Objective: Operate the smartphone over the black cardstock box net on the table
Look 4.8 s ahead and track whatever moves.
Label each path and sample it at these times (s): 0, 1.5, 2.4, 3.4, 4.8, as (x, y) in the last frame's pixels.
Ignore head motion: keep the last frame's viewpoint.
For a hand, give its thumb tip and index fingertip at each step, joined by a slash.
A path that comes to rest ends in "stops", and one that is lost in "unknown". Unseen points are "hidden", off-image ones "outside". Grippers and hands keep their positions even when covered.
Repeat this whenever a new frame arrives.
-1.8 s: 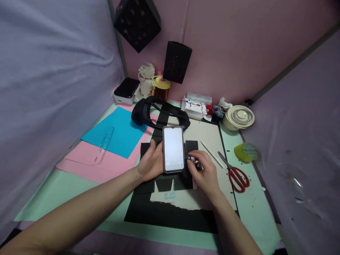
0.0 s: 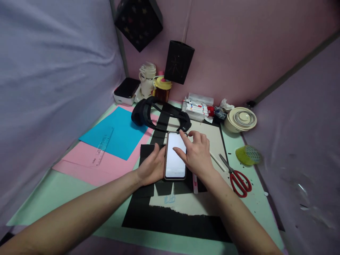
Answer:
right hand: (175, 147)/(180, 134) (180, 174)/(176, 165) (182, 173)/(179, 162) (178, 183)/(176, 174) (190, 172)/(186, 172)

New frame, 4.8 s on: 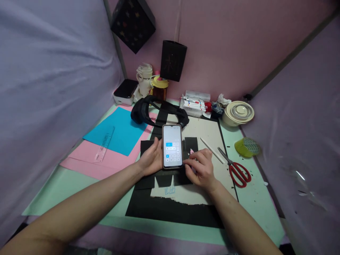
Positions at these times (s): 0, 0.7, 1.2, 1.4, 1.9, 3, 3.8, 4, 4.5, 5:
right hand: (187, 164)/(184, 164) (188, 164)/(186, 164) (188, 164)/(186, 164) (188, 164)/(186, 164) (188, 164)/(186, 164) (185, 167)/(182, 165) (183, 170)/(182, 170) (183, 170)/(181, 171) (183, 170)/(181, 171) (182, 170)/(178, 167)

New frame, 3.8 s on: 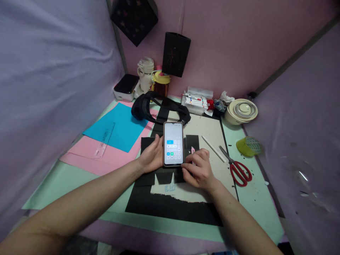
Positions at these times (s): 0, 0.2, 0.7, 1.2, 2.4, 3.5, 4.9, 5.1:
right hand: (184, 167)/(182, 168) (184, 167)/(182, 169) (184, 168)/(182, 169) (182, 167)/(178, 165) (183, 168)/(179, 165) (184, 166)/(179, 163) (182, 161)/(180, 150) (184, 161)/(182, 149)

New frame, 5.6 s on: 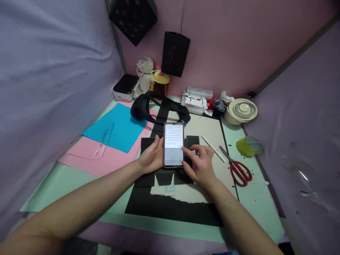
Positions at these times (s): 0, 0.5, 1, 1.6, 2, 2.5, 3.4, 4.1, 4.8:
smartphone: (173, 145) (173, 146) (172, 144) (174, 146) (173, 145) (174, 147) (121, 161) (119, 166) (119, 166)
black headset with strap: (159, 109) (159, 109) (159, 109) (159, 109) (159, 109) (159, 109) (158, 111) (151, 102) (139, 88)
left hand: (159, 135)/(174, 134) (159, 135)/(174, 134) (157, 133)/(173, 132) (163, 137)/(175, 135) (166, 140)/(172, 132) (166, 140)/(173, 133) (116, 148)/(125, 145) (142, 118)/(119, 80) (140, 95)/(136, 73)
right hand: (184, 161)/(183, 149) (196, 151)/(191, 150) (187, 126)/(183, 124) (185, 131)/(182, 130) (184, 134)/(180, 132) (189, 127)/(186, 127) (176, 116)/(174, 115) unknown

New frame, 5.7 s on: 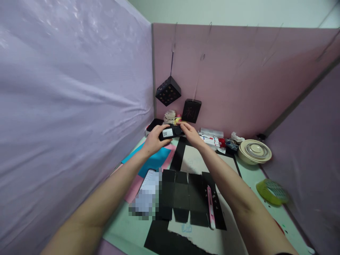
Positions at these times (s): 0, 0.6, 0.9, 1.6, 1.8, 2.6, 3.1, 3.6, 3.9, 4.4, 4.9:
smartphone: (147, 193) (147, 193) (147, 193) (147, 193) (147, 193) (170, 191) (182, 191) (178, 190) (179, 190) (174, 185) (174, 186)
black headset with strap: (170, 132) (171, 134) (174, 141) (176, 147) stops
left hand: (171, 139)/(170, 126) (172, 140)/(172, 127) (182, 154)/(187, 139) (139, 186)/(139, 178) (141, 184)/(141, 177) (165, 181)/(168, 174) (178, 183)/(179, 176) (173, 182)/(174, 175) (172, 182)/(174, 175) (168, 179)/(168, 171) (168, 178)/(168, 171)
right hand: (180, 124)/(175, 124) (181, 125)/(176, 124) (192, 135)/(190, 136) (199, 149)/(198, 146) (167, 193)/(166, 181) (179, 186)/(177, 187) (191, 183)/(190, 189) (186, 191)/(188, 193) (187, 189)/(187, 192) (183, 196)/(183, 195) (183, 197)/(183, 195)

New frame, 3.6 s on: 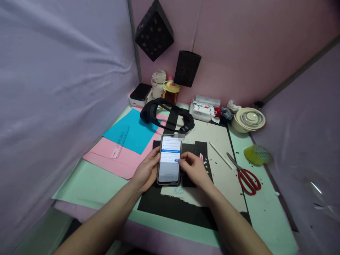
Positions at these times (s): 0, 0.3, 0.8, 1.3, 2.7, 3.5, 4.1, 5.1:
left hand: (163, 153)/(164, 146) (162, 153)/(164, 146) (157, 150)/(158, 143) (157, 150)/(158, 142) (157, 151)/(158, 143) (157, 151)/(159, 144) (158, 152)/(160, 145) (159, 152)/(161, 147)
right hand: (178, 160)/(179, 162) (178, 158)/(179, 162) (175, 165)/(175, 164) (175, 166)/(174, 164) (174, 166)/(174, 165) (177, 168)/(169, 165) (176, 172)/(168, 167) (180, 170)/(174, 166)

